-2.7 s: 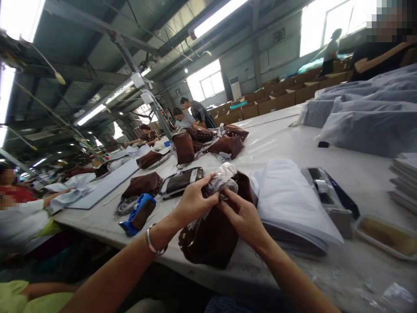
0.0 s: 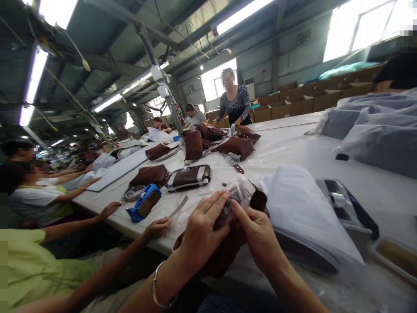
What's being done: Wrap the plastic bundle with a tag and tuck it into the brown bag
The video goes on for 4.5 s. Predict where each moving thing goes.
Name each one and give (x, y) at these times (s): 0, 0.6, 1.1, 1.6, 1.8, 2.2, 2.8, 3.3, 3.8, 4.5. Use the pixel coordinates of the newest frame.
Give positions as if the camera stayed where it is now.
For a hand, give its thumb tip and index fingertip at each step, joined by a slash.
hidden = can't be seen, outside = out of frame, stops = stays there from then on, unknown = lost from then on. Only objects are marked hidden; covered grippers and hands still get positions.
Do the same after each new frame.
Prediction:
brown leather bag: (228, 242) (216, 250) (220, 225) (211, 237) (203, 237) (206, 232) (197, 231) (208, 223) (205, 224) (202, 226)
plastic-wrapped coiled strap bundle: (233, 198) (228, 209) (228, 199) (222, 197) (216, 198) (216, 190) (202, 203) (216, 195) (212, 194) (207, 192)
paper strip tag: (177, 208) (177, 208) (177, 208) (177, 208) (177, 208) (177, 208) (177, 208) (177, 208) (169, 210) (262, 202)
left hand: (224, 217)/(232, 192) (223, 211)/(223, 203) (219, 201)/(225, 194) (212, 197)/(219, 191) (209, 194)/(217, 188) (210, 196)/(215, 188) (203, 196)/(214, 188) (210, 200)/(220, 192) unknown
right hand: (232, 203)/(238, 226) (231, 211)/(231, 220) (230, 201)/(229, 201) (226, 198)/(233, 203) (219, 192)/(223, 197) (215, 193)/(222, 204) (211, 203)/(195, 186) (178, 189)/(173, 188) (169, 205)/(173, 206) (251, 200)/(253, 201)

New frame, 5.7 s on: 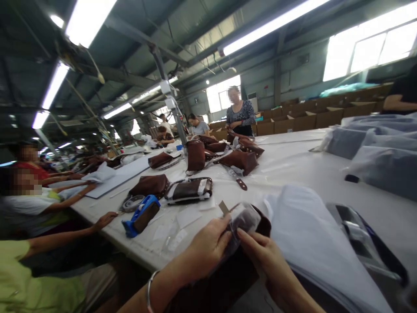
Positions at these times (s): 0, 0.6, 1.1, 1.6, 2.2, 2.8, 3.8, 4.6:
brown leather bag: (228, 270) (221, 276) (215, 286) (214, 290) (213, 293) (215, 293) (224, 271) (210, 287)
plastic-wrapped coiled strap bundle: (240, 223) (234, 228) (228, 230) (228, 233) (230, 227) (233, 227) (229, 223) (225, 230)
paper strip tag: (225, 211) (222, 217) (232, 243) (236, 248) (222, 230) (220, 229) (219, 238) (218, 232)
left hand: (233, 233)/(236, 216) (230, 235)/(223, 203) (225, 236)/(230, 222) (224, 237)/(228, 226) (227, 237)/(227, 222) (219, 235)/(223, 239) (212, 242)/(215, 221) (218, 236)/(219, 219)
right hand: (239, 230)/(236, 242) (235, 234)/(228, 232) (240, 228)/(230, 238) (237, 254)/(232, 232) (231, 237)/(227, 232) (230, 237)/(229, 228) (218, 238)/(216, 237) (225, 238)/(221, 230)

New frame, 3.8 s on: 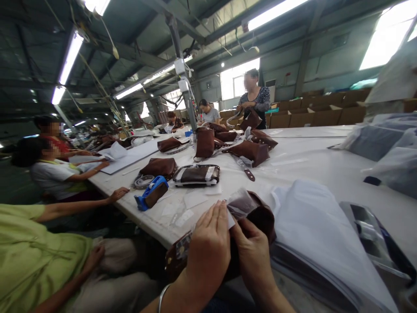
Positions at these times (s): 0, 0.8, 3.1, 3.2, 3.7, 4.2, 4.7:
brown leather bag: (231, 248) (218, 259) (230, 217) (229, 218) (227, 226) (223, 232) (221, 234)
plastic-wrapped coiled strap bundle: (239, 207) (235, 213) (221, 193) (220, 193) (222, 194) (224, 196) (227, 196)
paper strip tag: (229, 218) (230, 213) (216, 194) (215, 194) (217, 196) (224, 201) (225, 203)
left hand: (222, 222)/(225, 204) (229, 217)/(230, 202) (224, 193)/(216, 189) (223, 194)/(216, 189) (225, 200)/(217, 191) (228, 202)/(224, 194) (231, 205)/(227, 196)
right hand: (228, 219)/(225, 219) (236, 220)/(230, 213) (405, 286)/(393, 287) (396, 286)/(386, 289) outside (261, 232)/(252, 224) (232, 205)/(235, 213)

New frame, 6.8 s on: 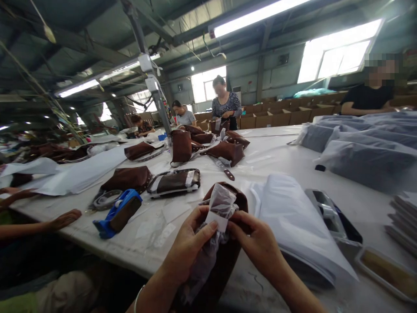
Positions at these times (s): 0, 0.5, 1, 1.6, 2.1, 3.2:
brown leather bag: (222, 254) (223, 253) (216, 262) (203, 242) (198, 214) (192, 219)
plastic-wrapped coiled strap bundle: (220, 213) (224, 215) (222, 213) (210, 202) (190, 187) (183, 193)
paper strip tag: (217, 222) (222, 225) (218, 221) (203, 198) hidden hidden
left hand: (217, 221)/(217, 212) (225, 225)/(221, 214) (225, 222)/(223, 211) (200, 207)/(192, 184) (168, 200)/(163, 193) (171, 230)/(171, 219)
right hand: (226, 222)/(222, 218) (228, 224)/(219, 213) (226, 216)/(220, 216) (240, 210)/(237, 204) (226, 208)/(231, 196) (217, 197)/(220, 199)

